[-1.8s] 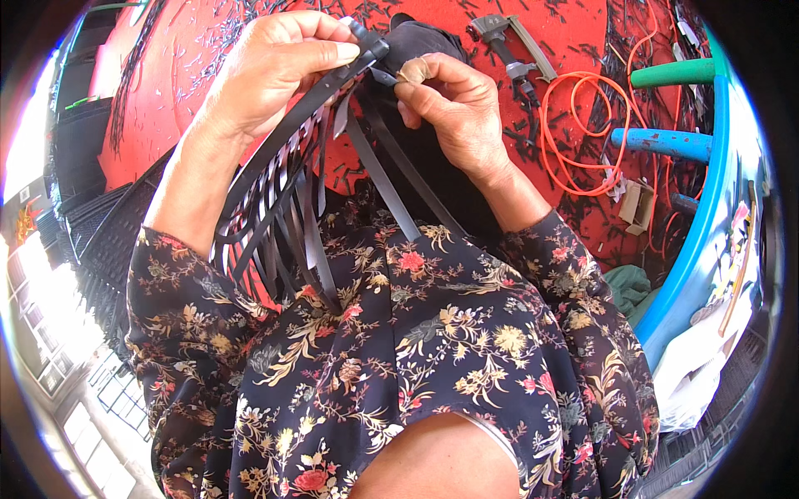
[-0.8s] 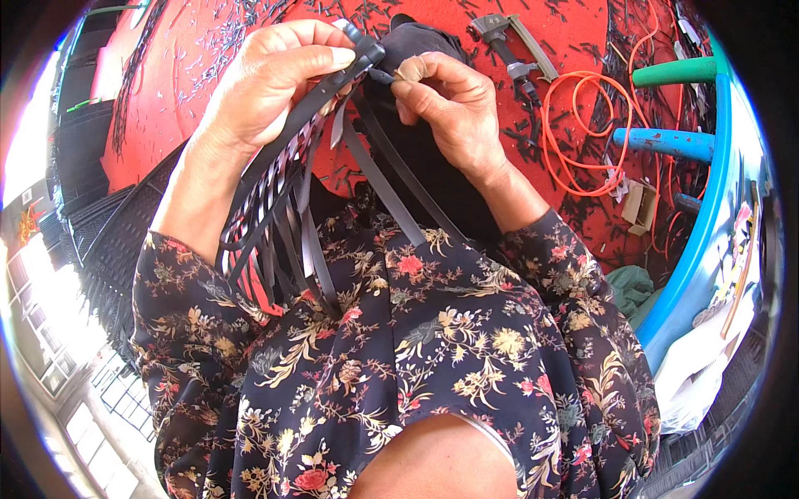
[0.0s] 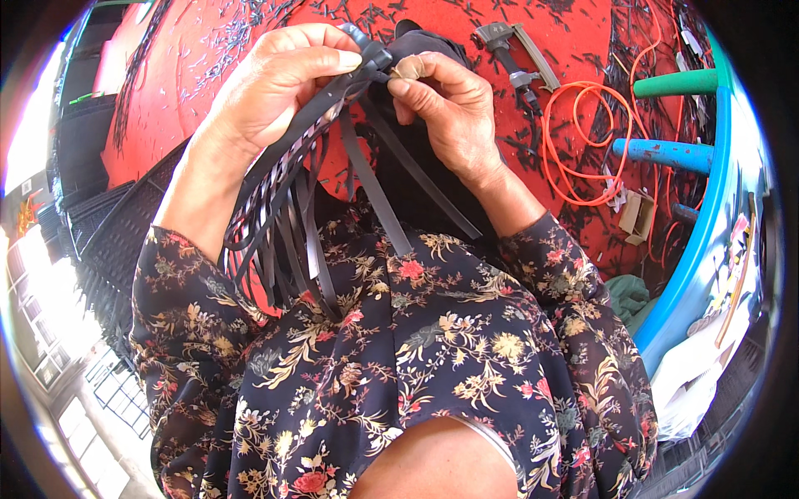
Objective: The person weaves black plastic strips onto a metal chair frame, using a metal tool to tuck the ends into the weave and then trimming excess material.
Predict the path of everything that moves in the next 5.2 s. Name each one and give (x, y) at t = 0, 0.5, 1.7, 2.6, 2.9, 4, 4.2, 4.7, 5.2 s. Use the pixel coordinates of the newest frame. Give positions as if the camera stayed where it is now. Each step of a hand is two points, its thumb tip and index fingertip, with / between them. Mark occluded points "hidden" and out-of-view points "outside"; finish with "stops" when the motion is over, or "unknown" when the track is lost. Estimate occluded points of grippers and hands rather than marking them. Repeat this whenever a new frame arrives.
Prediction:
black woven chair panel on metal frame: (287, 181) (288, 179) (275, 176) (287, 176) (288, 184) (303, 196) (304, 204) (298, 196) (317, 193)
left hand: (350, 57)/(359, 61) (357, 47)/(364, 50) (353, 66)/(355, 63) (390, 50)/(378, 45) (394, 52)/(391, 49) (379, 67)/(388, 49) (373, 38)/(369, 45) (354, 30)/(365, 43) (374, 33)/(378, 71)
right hand: (391, 83)/(393, 85) (380, 81)/(392, 85) (395, 93)/(404, 97) (404, 89)/(413, 85) (398, 83)/(406, 86) (430, 64)/(434, 41) (417, 59)/(420, 34) (399, 95)/(386, 40) (372, 99)/(366, 78)

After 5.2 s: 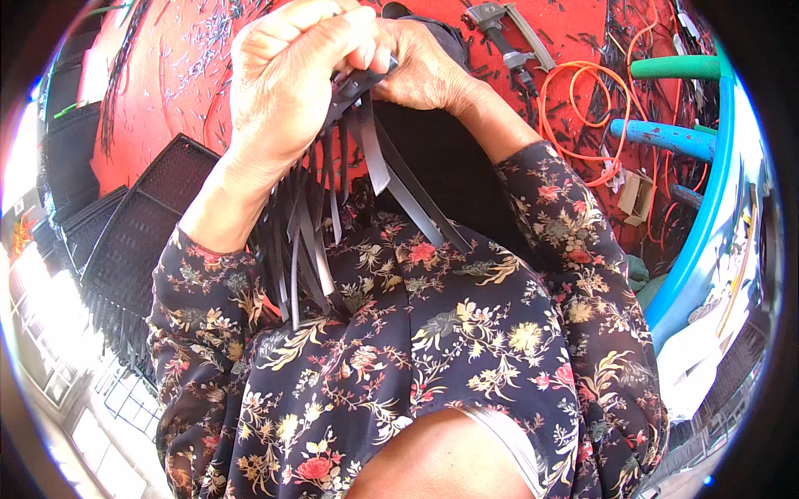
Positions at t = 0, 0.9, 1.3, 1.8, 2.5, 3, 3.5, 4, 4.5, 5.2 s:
black woven chair panel on metal frame: (300, 187) (248, 177) (266, 177) (264, 186) (242, 204) (249, 177) (265, 175) (261, 171) (258, 165) (272, 171)
left hand: (345, 17)/(352, 56) (372, 90)/(370, 95) (430, 99)/(418, 99) (415, 118)/(417, 128) (372, 132)/(374, 139) (404, 114)/(401, 123) (419, 129)/(414, 128) (409, 127)/(403, 126) (418, 160)/(389, 139) (442, 170)/(410, 158)
right hand: (354, 84)/(347, 63) (386, 102)/(371, 86) (423, 100)/(415, 88) (432, 113)/(435, 122) (369, 136)/(380, 140) (445, 141)/(435, 136) (439, 139)/(433, 152) (423, 145)/(422, 126) (424, 126)/(419, 118) (451, 116)/(451, 127)

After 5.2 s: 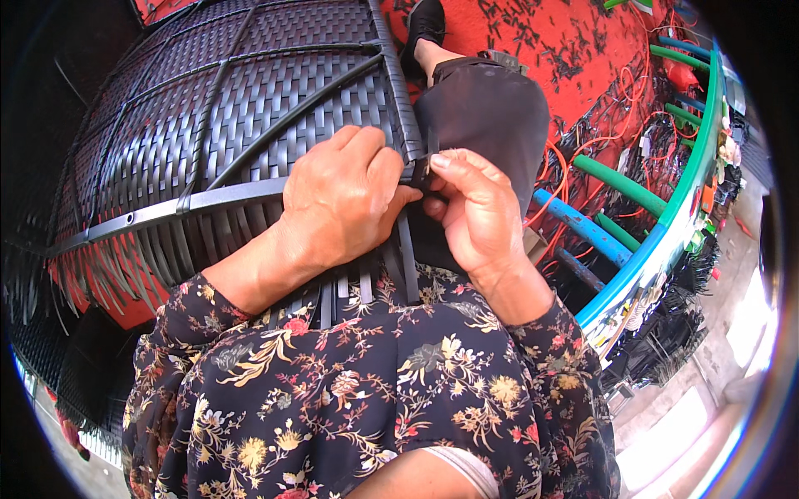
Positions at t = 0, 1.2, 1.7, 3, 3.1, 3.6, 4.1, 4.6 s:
black woven chair panel on metal frame: (231, 119) (243, 134) (244, 136) (250, 119) (242, 121) (224, 102) (224, 120) (225, 127)
left hand: (404, 194)/(387, 173) (398, 202)/(387, 196) (403, 202)/(386, 188) (415, 187)/(390, 167) (408, 184)/(382, 164) (382, 163)/(365, 138) (393, 180)/(375, 155) (391, 184)/(373, 166)
right hand: (442, 153)/(435, 162) (438, 177)/(440, 185) (429, 166)/(429, 179) (413, 197)/(430, 156) (409, 191)/(423, 156) (399, 155)/(410, 130) (408, 150)/(407, 136) (407, 173)/(413, 161)

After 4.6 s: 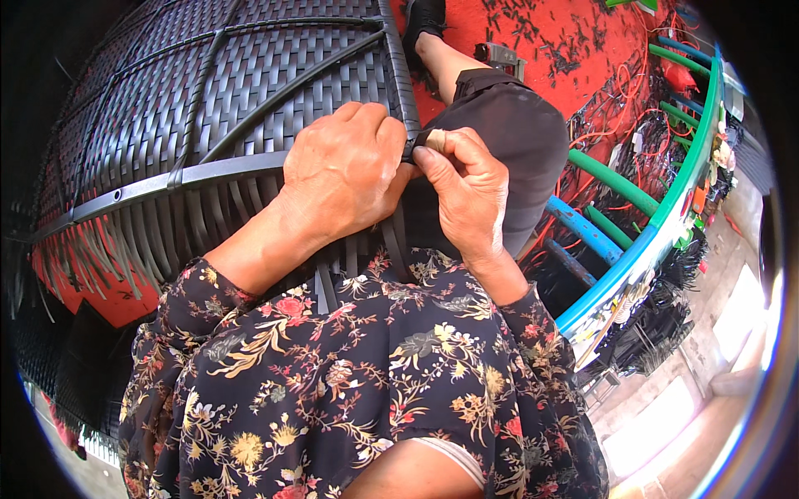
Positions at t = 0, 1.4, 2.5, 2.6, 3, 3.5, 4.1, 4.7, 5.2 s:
black woven chair panel on metal frame: (222, 100) (227, 111) (234, 113) (235, 113) (236, 114) (235, 115) (237, 115) (239, 108) (234, 96)
left hand: (398, 167)/(383, 148) (406, 179)/(393, 152) (407, 193)/(403, 164) (409, 194)/(403, 165) (407, 195)/(401, 167) (405, 189)/(398, 170) (411, 192)/(400, 164) (405, 176)/(399, 154) (411, 163)/(392, 144)
right hand: (415, 156)/(422, 144) (438, 166)/(430, 142) (435, 175)/(440, 171) (437, 172)/(441, 169) (445, 177)/(442, 161) (434, 175)/(438, 161) (430, 157)/(432, 148) (425, 160)/(439, 129) (445, 147)/(426, 125)

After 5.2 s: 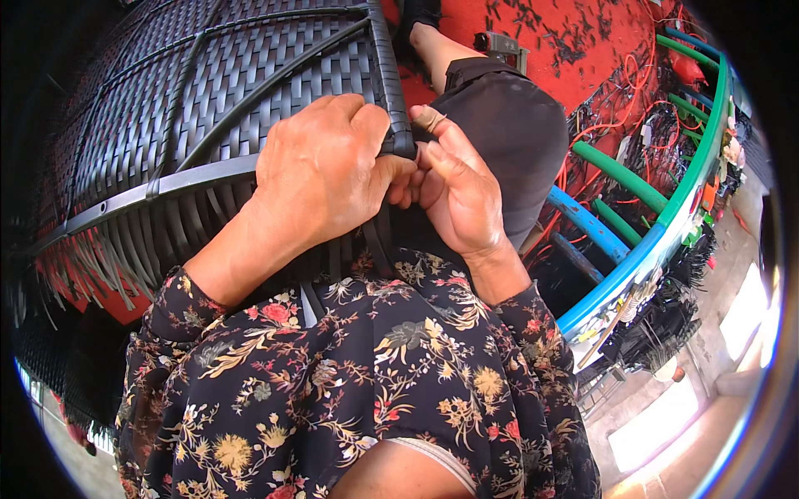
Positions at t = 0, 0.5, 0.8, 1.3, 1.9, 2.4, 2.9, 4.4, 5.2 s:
black woven chair panel on metal frame: (202, 100) (200, 95) (181, 101) (144, 107) (50, 149) (93, 51) outside (159, 128) (165, 91)
left hand: (389, 158)/(365, 138) (384, 154)/(355, 137) (382, 126)/(348, 113) (233, 16)/(219, 22) (81, 45)/(110, 35) outside outside (356, 186)/(325, 163) (376, 119)/(359, 104)
right hand: (424, 140)/(408, 117) (415, 123)/(388, 102) (395, 137)/(390, 100) (342, 108)/(342, 87) outside outside outside (385, 161)/(376, 116) (390, 100)/(389, 80)

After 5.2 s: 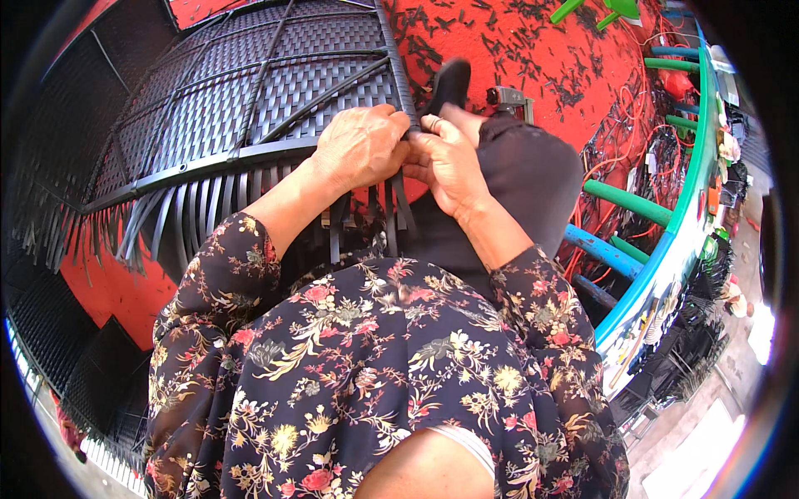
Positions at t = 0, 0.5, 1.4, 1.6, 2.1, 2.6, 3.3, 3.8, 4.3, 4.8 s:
black woven chair panel on metal frame: (243, 100) (226, 121) (223, 149) (220, 150) (220, 150) (222, 152) stops
left hand: (405, 142)/(392, 132) (370, 148)/(361, 142) (368, 168)/(350, 159) stops
right hand: (416, 128)/(416, 118) (375, 140)/(373, 132) (368, 145)/(364, 148) (369, 145)/(367, 146) (365, 145)/(364, 147) (369, 144)/(369, 146) (370, 146)/(368, 148) (379, 157)/(373, 151) (376, 143)/(375, 141) (373, 140)/(368, 136)

